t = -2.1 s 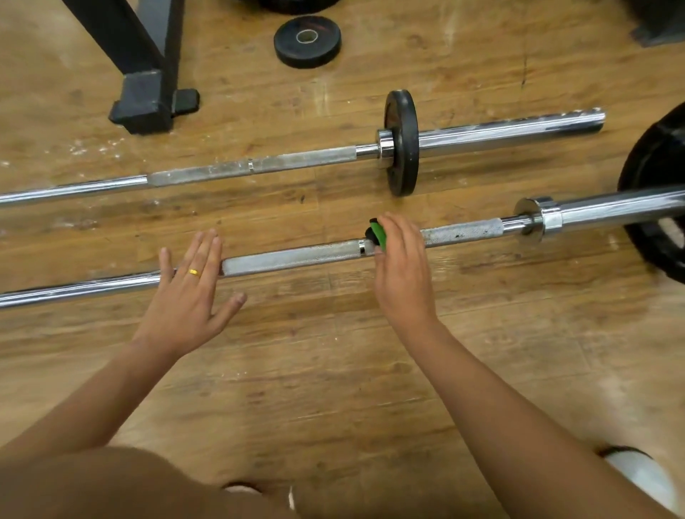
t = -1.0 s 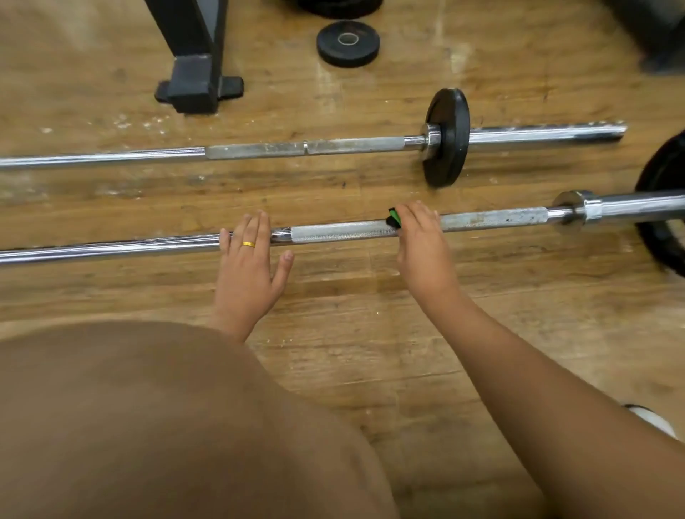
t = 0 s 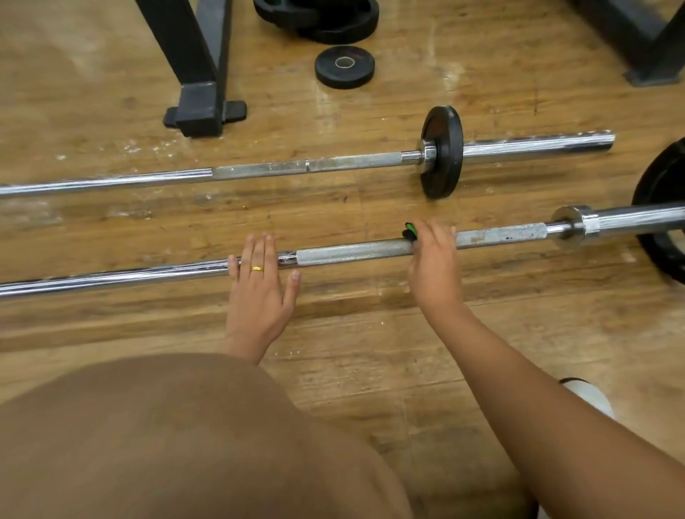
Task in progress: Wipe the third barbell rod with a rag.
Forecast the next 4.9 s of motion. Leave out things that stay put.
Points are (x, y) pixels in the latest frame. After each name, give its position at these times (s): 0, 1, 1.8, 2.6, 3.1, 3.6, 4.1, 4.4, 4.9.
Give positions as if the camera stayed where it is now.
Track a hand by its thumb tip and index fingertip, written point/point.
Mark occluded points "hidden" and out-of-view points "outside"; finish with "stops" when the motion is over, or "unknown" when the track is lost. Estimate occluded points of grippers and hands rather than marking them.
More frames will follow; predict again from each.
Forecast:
green and black rag: (411, 232) (386, 227) (391, 207) (387, 193) (379, 203) (391, 212) (397, 238) (390, 253) (378, 273)
chrome barbell with large black plates: (345, 253) (342, 240) (343, 222) (341, 212) (340, 218) (344, 231) (345, 257) (345, 270) (342, 285)
left hand: (293, 270)/(267, 240) (302, 269)/(274, 232) (304, 245)/(275, 213) (308, 236)/(272, 201) (308, 244)/(273, 210) (312, 265)/(277, 227) (317, 296)/(278, 255) (318, 313)/(278, 270) (317, 322)/(287, 275)
right hand: (423, 251)/(415, 222) (404, 244)/(392, 213) (410, 227)/(397, 197) (402, 212)/(392, 188) (394, 219)/(383, 193) (407, 222)/(393, 202) (407, 252)/(402, 229) (402, 270)/(397, 240) (396, 296)/(385, 262)

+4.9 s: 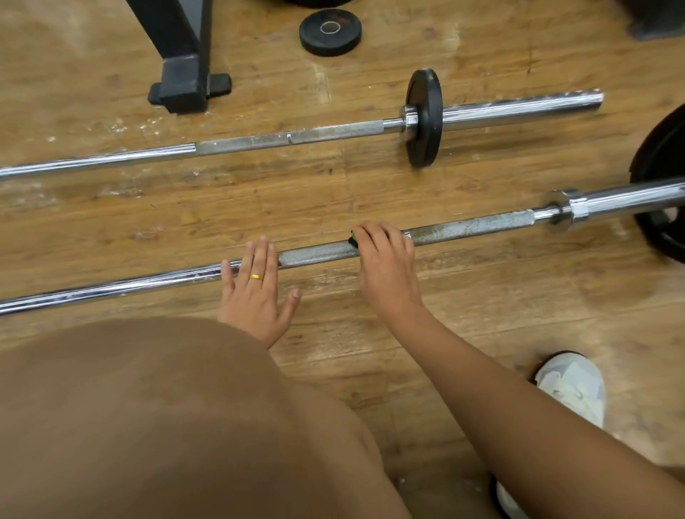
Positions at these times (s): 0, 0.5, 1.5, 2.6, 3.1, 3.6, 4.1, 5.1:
green and black rag: (354, 240) (356, 247) (362, 251) (335, 286) (360, 292) (361, 295) (296, 268) (324, 256)
chrome barbell with large black plates: (319, 253) (314, 261) (310, 269) (309, 300) (315, 293) (373, 277) (354, 277) (368, 270)
left hand: (295, 287)/(266, 245) (304, 291)/(272, 249) (304, 300)/(274, 257) (307, 337)/(277, 293) (354, 330)/(353, 293) (347, 299)/(348, 260) (316, 301)/(319, 261) (319, 294)/(345, 255)
right hand: (372, 261)/(361, 229) (371, 266)/(361, 235) (377, 272)/(371, 242) (345, 299)/(339, 277) (366, 318)/(381, 262) (396, 300)/(397, 254) (397, 301)/(396, 253) (403, 299)/(395, 245)

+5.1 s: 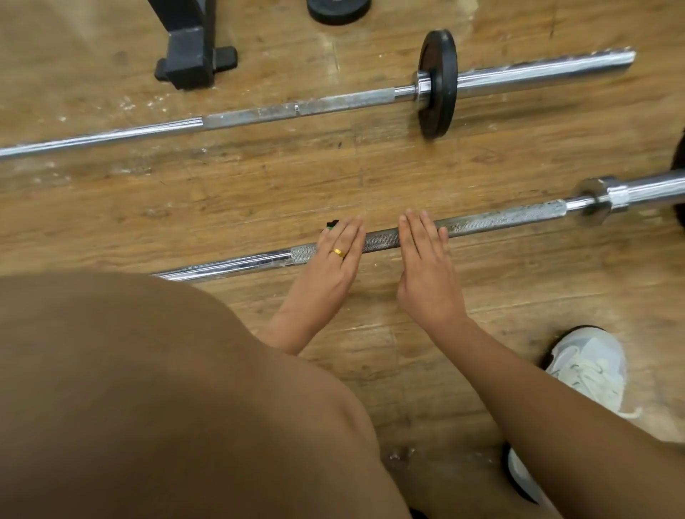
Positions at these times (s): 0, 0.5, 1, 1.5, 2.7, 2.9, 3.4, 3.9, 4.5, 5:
green and black rag: (333, 226) (339, 229) (336, 202) (316, 178) (324, 181) (305, 172) (317, 203) (294, 207) (322, 243) (297, 254)
chrome barbell with large black plates: (378, 241) (365, 229) (361, 212) (365, 190) (350, 176) (353, 180) (343, 199) (349, 215) (350, 236) (356, 259)
left hand: (328, 265)/(354, 225) (319, 251)/(327, 200) (318, 238)/(329, 188) (320, 222)/(337, 170) (309, 198)/(307, 149) (332, 200)/(328, 161) (297, 219)/(301, 174) (316, 238)/(320, 200) (306, 262)/(310, 214) (313, 294)/(324, 246)
right hand: (414, 270)/(406, 214) (410, 251)/(401, 200) (398, 237)/(397, 178) (390, 214)/(389, 158) (380, 166)/(385, 148) (380, 171)/(386, 151) (385, 191)/(392, 166) (384, 187)/(392, 166) (390, 211)/(396, 189) (396, 238)/(398, 214)

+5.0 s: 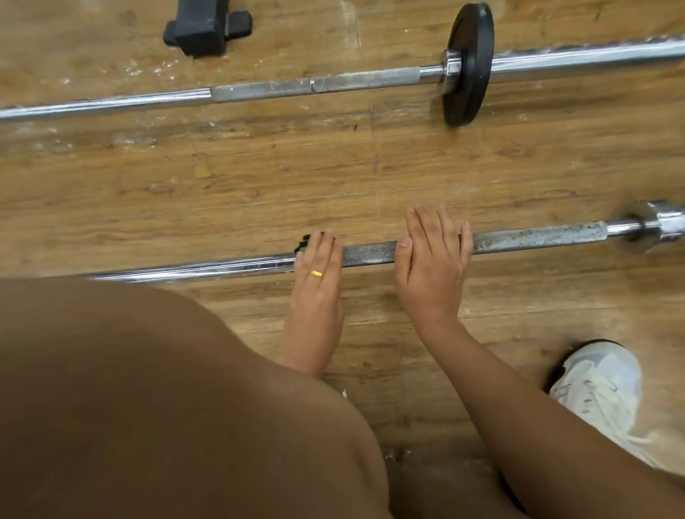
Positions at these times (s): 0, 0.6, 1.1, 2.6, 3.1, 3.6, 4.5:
green and black rag: (303, 245) (305, 268) (308, 255) (294, 218) (273, 162) (260, 159) (289, 188)
chrome barbell with large black plates: (366, 255) (368, 282) (368, 271) (318, 199) (307, 178) (315, 174) (313, 188)
left hand: (318, 288)/(333, 239) (311, 308)/(334, 265) (313, 295)/(336, 253) (271, 222)/(292, 173) (261, 174)/(263, 145) (289, 189)/(283, 143) (269, 197)/(273, 155)
right hand: (411, 235)/(415, 209) (416, 264)/(420, 235) (412, 251)/(418, 226) (342, 184)/(346, 172) (344, 158)/(344, 161) (342, 157)/(344, 156) (342, 171)/(347, 157)

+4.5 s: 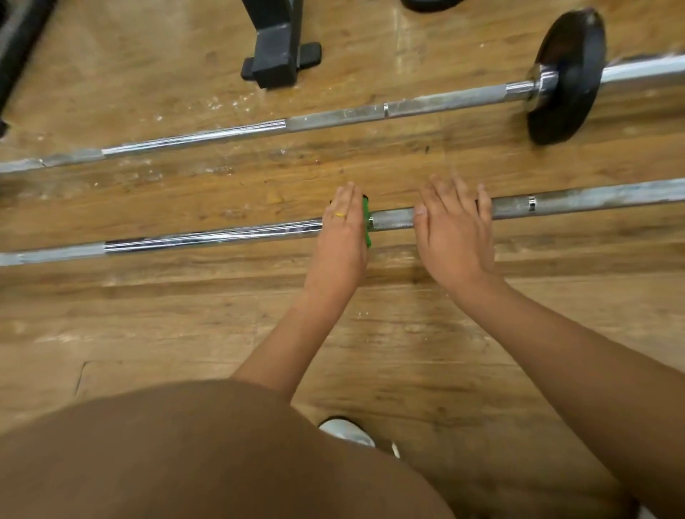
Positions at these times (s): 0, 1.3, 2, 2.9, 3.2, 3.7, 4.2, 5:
green and black rag: (366, 220) (353, 261) (365, 288) (388, 314) (362, 323) (337, 317) (324, 276) (299, 243)
chrome barbell with large black plates: (391, 219) (391, 258) (394, 279) (409, 319) (396, 331) (392, 327) (388, 287) (371, 244)
left hand: (345, 230)/(351, 187) (334, 274)/(344, 227) (348, 293)/(356, 256) (379, 320)/(380, 298) (356, 331)/(357, 309) (337, 327)/(330, 304) (322, 287)/(312, 261) (294, 256)/(287, 218)
right hand: (425, 203)/(428, 186) (428, 250)/(435, 220) (433, 276)/(438, 242) (437, 321)/(441, 285) (439, 334)/(443, 296) (438, 329)/(441, 292) (434, 285)/(435, 259) (426, 225)/(430, 228)

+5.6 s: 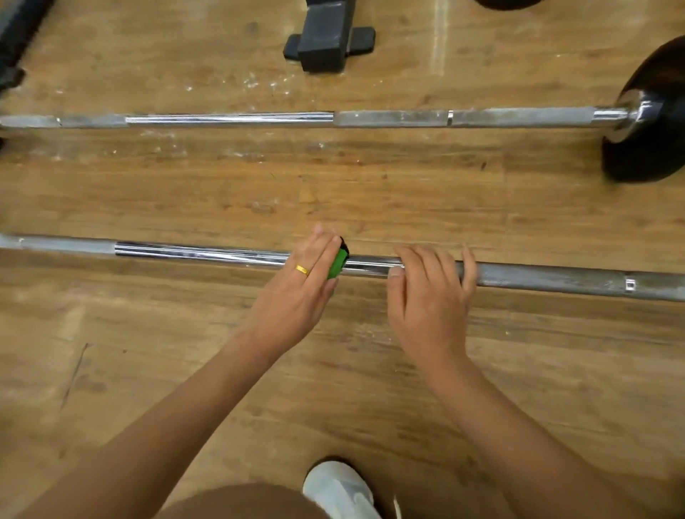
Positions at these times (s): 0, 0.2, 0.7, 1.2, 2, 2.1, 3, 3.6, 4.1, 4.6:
green and black rag: (339, 259) (340, 259) (333, 253) (339, 260) (335, 266) (337, 267) (356, 265) (386, 272) (360, 269) (365, 264)
chrome barbell with large black plates: (369, 266) (368, 264) (367, 263) (364, 268) (365, 272) (365, 271) (374, 271) (307, 267) (378, 274) (381, 271)
left hand: (330, 272)/(331, 236) (331, 269)/(331, 236) (321, 266)/(323, 227) (319, 282)/(327, 238) (317, 279)/(331, 239) (317, 279)/(331, 239) (334, 273)/(349, 237) (360, 285)/(381, 241) (338, 279)/(353, 241) (333, 277)/(354, 235)
right hand: (403, 263)/(405, 252) (406, 264)/(404, 253) (402, 266)/(406, 246) (402, 268)/(412, 240) (406, 275)/(405, 246) (405, 275)/(402, 246) (404, 273)/(404, 246) (404, 274)/(404, 245) (403, 279)/(404, 249) (404, 272)/(409, 242)

